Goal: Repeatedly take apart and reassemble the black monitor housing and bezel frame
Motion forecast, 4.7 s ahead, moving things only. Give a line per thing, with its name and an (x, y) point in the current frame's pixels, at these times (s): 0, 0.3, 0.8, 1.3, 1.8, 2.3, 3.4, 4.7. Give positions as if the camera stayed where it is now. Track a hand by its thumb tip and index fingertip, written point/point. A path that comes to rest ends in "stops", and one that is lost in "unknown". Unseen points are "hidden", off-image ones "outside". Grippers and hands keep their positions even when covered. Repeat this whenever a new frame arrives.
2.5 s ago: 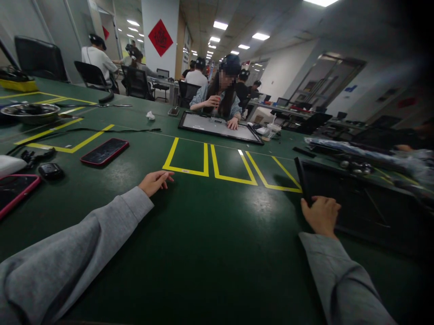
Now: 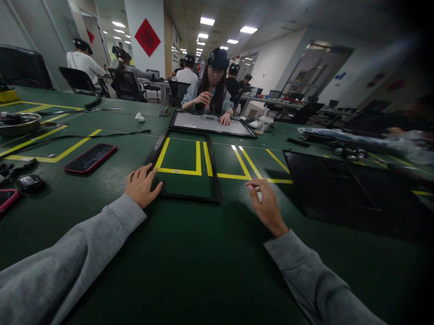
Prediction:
black monitor bezel frame: (186, 162) (174, 160) (179, 161) (173, 162) (172, 153) (167, 136) (193, 172) (179, 161)
black monitor back housing: (349, 191) (349, 191) (349, 191) (349, 186) (256, 165) (203, 173) (194, 174) (183, 166)
left hand: (160, 182)/(157, 169) (143, 177)/(136, 164) (175, 199)/(178, 182) (180, 204)/(179, 197) (171, 192)/(169, 183) (170, 187)/(166, 180) (189, 219)/(187, 210) (124, 156)/(122, 159)
right hand: (250, 187)/(247, 185) (250, 187)/(246, 186) (282, 180)/(281, 177) (292, 191)/(292, 179) (237, 198)/(228, 182) (202, 229)/(187, 211) (232, 193)/(225, 186) (247, 183)/(250, 172)

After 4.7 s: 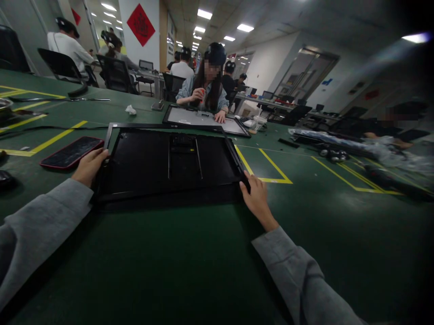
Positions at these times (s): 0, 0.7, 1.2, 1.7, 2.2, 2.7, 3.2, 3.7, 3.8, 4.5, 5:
black monitor bezel frame: (173, 158) (177, 152) (181, 162) (190, 153) (191, 154) (191, 155) (190, 155) (190, 156) (190, 156) (190, 155) (187, 168)
black monitor back housing: (176, 163) (180, 163) (181, 164) (190, 156) (191, 156) (191, 158) (190, 158) (190, 158) (190, 159) (190, 157) (187, 169)
left hand: (111, 152)/(110, 155) (116, 156)/(107, 141) (117, 166)/(107, 152) (131, 160)/(126, 149) (124, 166)/(123, 155) (126, 168)/(119, 156) (123, 167)/(123, 155) (126, 165)/(120, 160) (127, 165)/(119, 160) (125, 166)/(114, 155) (116, 178)/(118, 167)
right hand: (242, 182)/(244, 171) (257, 178)/(257, 173) (249, 182)/(253, 175) (251, 179)/(251, 171) (251, 182)/(253, 172) (249, 184)/(253, 173) (249, 185)/(251, 175) (250, 186)/(252, 177) (250, 187)/(252, 177) (245, 181)/(251, 173) (245, 195)/(244, 189)

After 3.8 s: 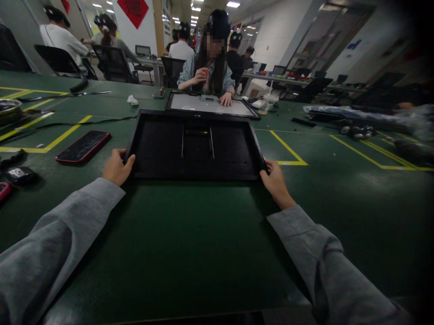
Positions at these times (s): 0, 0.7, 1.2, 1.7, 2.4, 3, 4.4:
black monitor bezel frame: (196, 143) (196, 142) (194, 154) (197, 147) (197, 152) (197, 151) (265, 169)
black monitor back housing: (196, 145) (196, 148) (193, 172) (197, 166) (199, 178) (198, 190) (353, 292)
left hand: (134, 156)/(127, 151) (133, 157)/(121, 146) (126, 168)/(126, 158) (131, 169)/(134, 167) (125, 170)/(123, 164) (123, 169)/(123, 162) (174, 166)/(180, 163)
right hand: (260, 171)/(262, 161) (255, 165)/(262, 156) (256, 179)/(254, 173) (260, 177)/(260, 174) (270, 180)/(268, 172) (274, 180)/(271, 169) (181, 182)/(188, 162)

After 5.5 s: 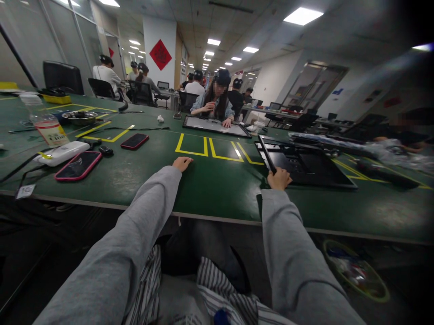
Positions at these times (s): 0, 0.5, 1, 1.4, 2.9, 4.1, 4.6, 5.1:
black monitor bezel frame: (304, 160) (294, 157) (242, 151) (213, 158) (208, 158) stops
left hand: (190, 159)/(192, 160) (190, 158)/(192, 159) (182, 151)/(185, 150) unknown
right hand: (270, 171)/(273, 170) (257, 162)/(260, 166) (232, 172)/(234, 176) (216, 182)/(218, 187) (220, 173)/(212, 179) stops

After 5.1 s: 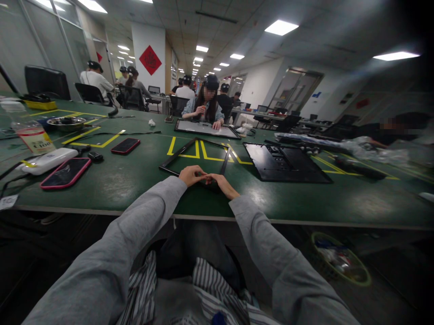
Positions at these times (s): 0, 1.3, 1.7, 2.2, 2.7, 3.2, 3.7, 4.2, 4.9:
black monitor bezel frame: (200, 160) (200, 159) (200, 159) (199, 161) (200, 162) (201, 154) (199, 154) (199, 155) (190, 135)
black monitor back housing: (285, 162) (285, 162) (285, 162) (285, 162) (285, 162) (285, 162) (285, 162) (284, 162) (258, 161)
left hand: (207, 178)/(206, 176) (208, 177)/(207, 175) (207, 176)/(208, 174) (205, 173)/(198, 184) (193, 178)/(191, 171) (170, 167)/(168, 161) (184, 169)/(186, 163) (183, 169)/(184, 166) (177, 155)/(176, 152)
right hand: (212, 174)/(204, 179) (212, 173)/(204, 178) (213, 173)/(204, 178) (222, 168)/(215, 169) (221, 174)/(216, 171) (216, 177)/(213, 170) (226, 171)/(222, 164) (256, 175)/(257, 168) (216, 170)/(215, 161)

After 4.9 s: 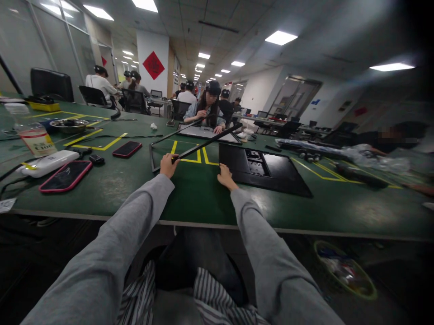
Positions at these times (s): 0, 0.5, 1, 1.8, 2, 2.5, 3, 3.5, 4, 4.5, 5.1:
black monitor bezel frame: (192, 140) (192, 137) (220, 146) (217, 156) (215, 155) (204, 156) (205, 157) (206, 155) (206, 157) (205, 157) (199, 158)
black monitor back housing: (261, 168) (219, 161) (218, 159) (218, 159) (218, 159) (205, 158) (205, 158) (205, 159) (206, 159) (205, 159) (198, 160)
left hand: (179, 160)/(178, 157) (179, 159)/(179, 156) (200, 173)/(201, 168) (186, 162)/(182, 156) (173, 162)/(167, 157) (160, 162)/(159, 158) (162, 164)/(161, 159) (163, 163)/(162, 158) (162, 165)/(161, 160) (162, 166)/(160, 160) (155, 160)/(152, 159)
right hand: (217, 175)/(217, 166) (221, 158)/(220, 155) unknown

